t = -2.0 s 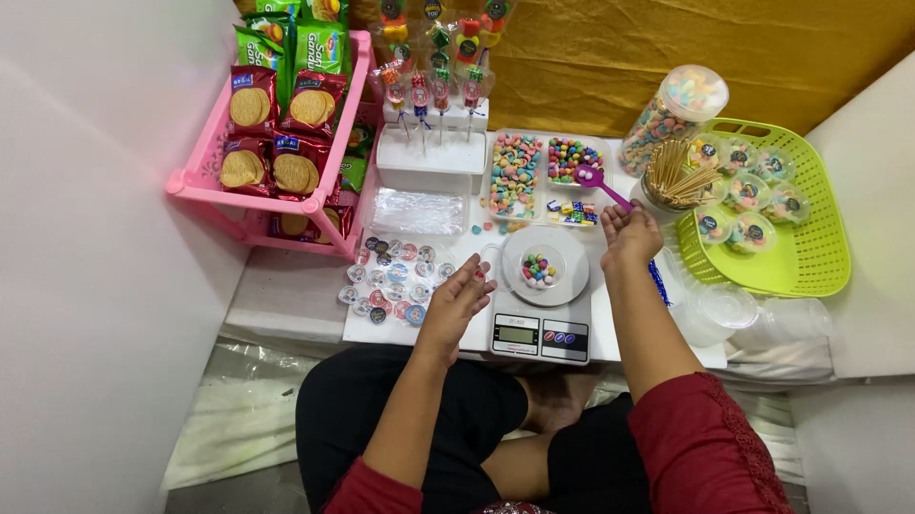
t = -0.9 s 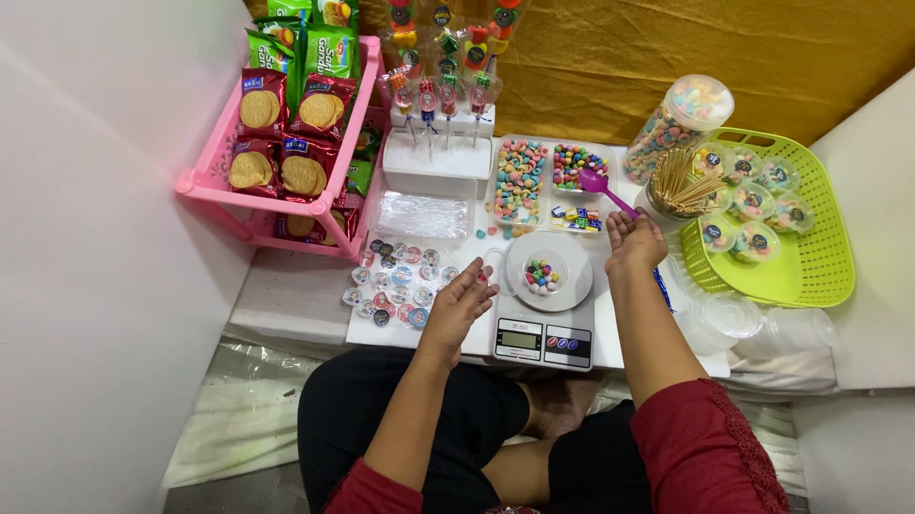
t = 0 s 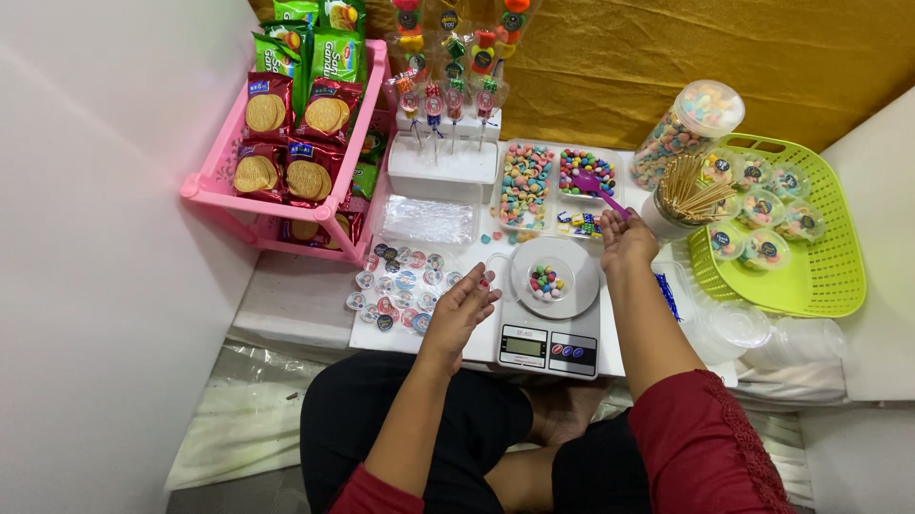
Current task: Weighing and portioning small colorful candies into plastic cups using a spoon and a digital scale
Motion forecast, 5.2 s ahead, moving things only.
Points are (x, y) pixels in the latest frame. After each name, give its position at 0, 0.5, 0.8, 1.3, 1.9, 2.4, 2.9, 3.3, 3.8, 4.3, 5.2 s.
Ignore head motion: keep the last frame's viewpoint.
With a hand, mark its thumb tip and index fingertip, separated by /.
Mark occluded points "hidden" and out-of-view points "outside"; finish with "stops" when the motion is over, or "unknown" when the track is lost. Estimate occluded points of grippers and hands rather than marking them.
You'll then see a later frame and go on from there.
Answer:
purple plastic spoon: (598, 191) (608, 197) (606, 248) (604, 252) (603, 181) (600, 178) (605, 195) (607, 197) (585, 268) (613, 222) (597, 188)
right hand: (634, 216)/(627, 209) (655, 232)/(648, 222) (666, 278)/(657, 268) (653, 282)/(644, 268) (633, 193)/(628, 184) (625, 181)/(615, 180) (643, 215)/(636, 207) (652, 226)/(646, 218) (651, 276)/(638, 270) (674, 245)/(663, 238) (638, 207)/(632, 199)

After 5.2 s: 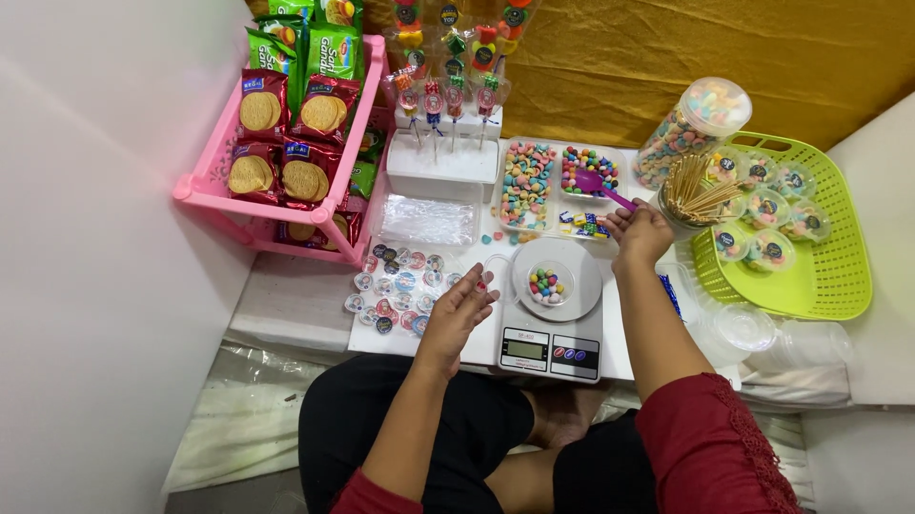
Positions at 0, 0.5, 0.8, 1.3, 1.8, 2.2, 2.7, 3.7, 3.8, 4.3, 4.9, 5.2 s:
purple plastic spoon: (600, 188) (600, 191) (606, 194) (605, 216) (585, 275) (623, 204) (610, 188) (597, 189) (598, 190) (608, 204) (585, 280) (612, 216)
right hand: (642, 209)/(636, 201) (640, 215)/(632, 206) (645, 221)/(638, 213) (666, 241)/(655, 234) (636, 283)/(624, 279) (656, 219)/(649, 211) (645, 194)/(637, 189) (632, 209)/(630, 201) (634, 214)/(630, 206) (655, 234)/(651, 226) (638, 293)/(624, 288) (651, 238)/(641, 231)

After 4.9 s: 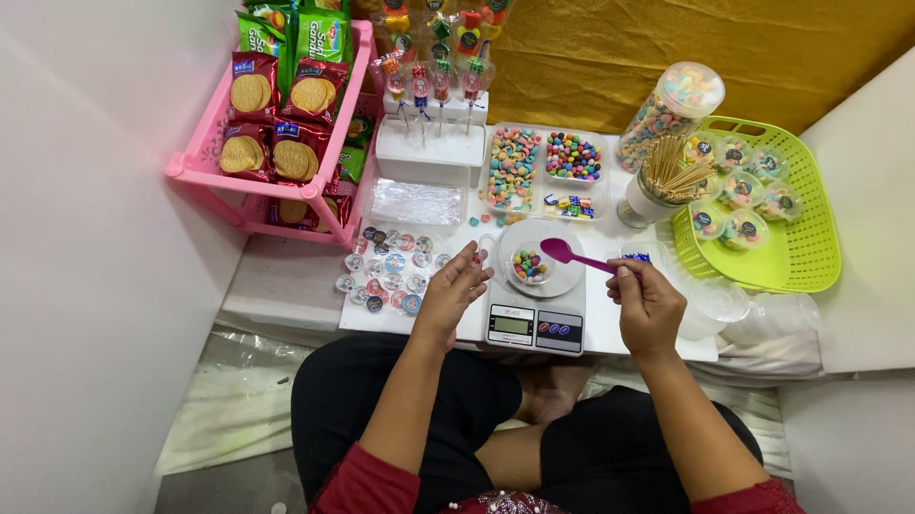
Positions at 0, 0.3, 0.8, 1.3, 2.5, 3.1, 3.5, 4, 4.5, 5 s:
purple plastic spoon: (575, 257) (600, 197) (604, 159) (597, 175) (576, 262) (599, 173) (588, 173) (588, 177) (602, 189) (580, 251)
right hand: (625, 267)/(612, 263) (637, 216)/(627, 210) (630, 172)/(623, 165) (632, 199)/(625, 191) (622, 279)/(609, 274) (631, 186)/(622, 179) (626, 191)/(620, 185) (627, 198)/(621, 191) (648, 217)/(640, 209) (641, 264)/(630, 258)

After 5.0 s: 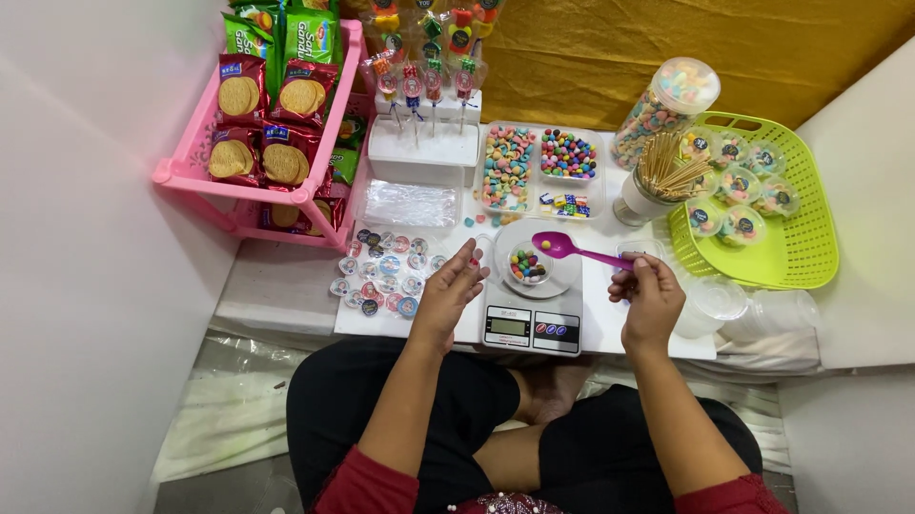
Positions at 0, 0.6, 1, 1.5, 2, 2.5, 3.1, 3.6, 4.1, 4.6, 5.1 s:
purple plastic spoon: (576, 250) (580, 232) (594, 172) (589, 177) (592, 172) (589, 174) (585, 178) (596, 180) (591, 230) (563, 269) (575, 260)
right hand: (638, 262)/(626, 256) (623, 257)/(610, 251) (623, 183)/(614, 177) (627, 198)/(622, 191) (624, 186)/(618, 180) (625, 194)/(619, 187) (622, 205)/(617, 197) (634, 208)/(628, 200) (650, 253)/(641, 246) (614, 292)/(604, 282) (627, 288)/(618, 277)

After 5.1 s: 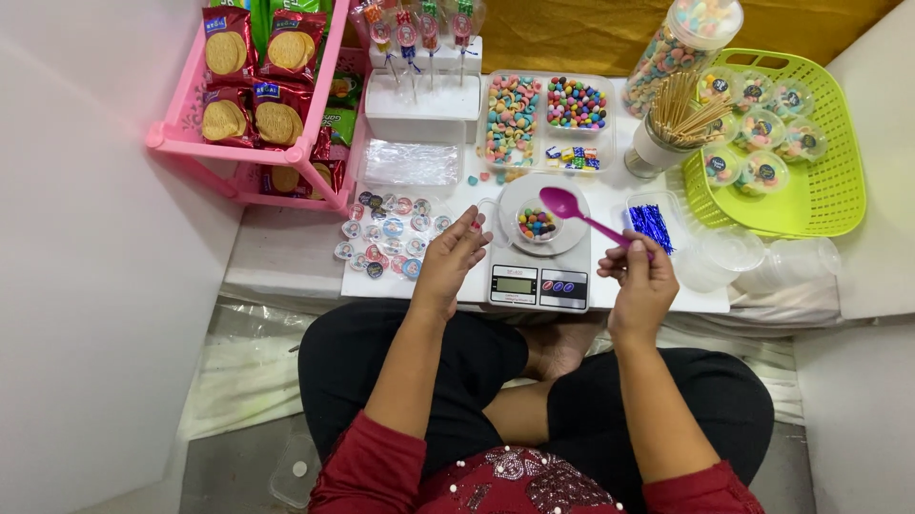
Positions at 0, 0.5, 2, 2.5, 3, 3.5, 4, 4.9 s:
purple plastic spoon: (582, 217) (598, 129) (609, 157) (571, 229) (609, 164) (597, 118) (601, 127) (590, 208)
right hand: (637, 244)/(627, 233) (638, 143)/(629, 134) (666, 184)/(659, 176) (625, 247)/(614, 238) (656, 189)/(649, 177) (635, 129)/(626, 119) (639, 155)/(633, 144) (652, 227)/(644, 218)

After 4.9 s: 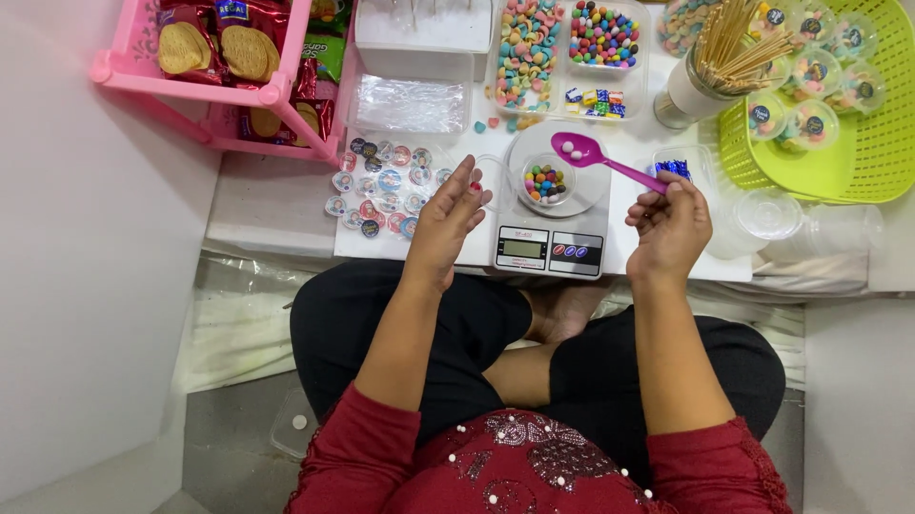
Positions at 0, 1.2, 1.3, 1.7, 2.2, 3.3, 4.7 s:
purple plastic spoon: (603, 161) (583, 191) (577, 190) (576, 192) (567, 198) (601, 47) (617, 54)
left hand: (477, 189)/(468, 160) (478, 192)/(468, 160) (479, 191)/(468, 159) (476, 192)/(467, 160) (476, 191)/(467, 161) (459, 184)/(455, 155) (457, 180)/(455, 151)
right hand: (673, 186)/(664, 175) (647, 196)/(629, 192) (644, 199)/(627, 193) (638, 200)/(619, 197) (628, 209)/(609, 207) (630, 56)/(618, 53) (663, 73)/(654, 64)

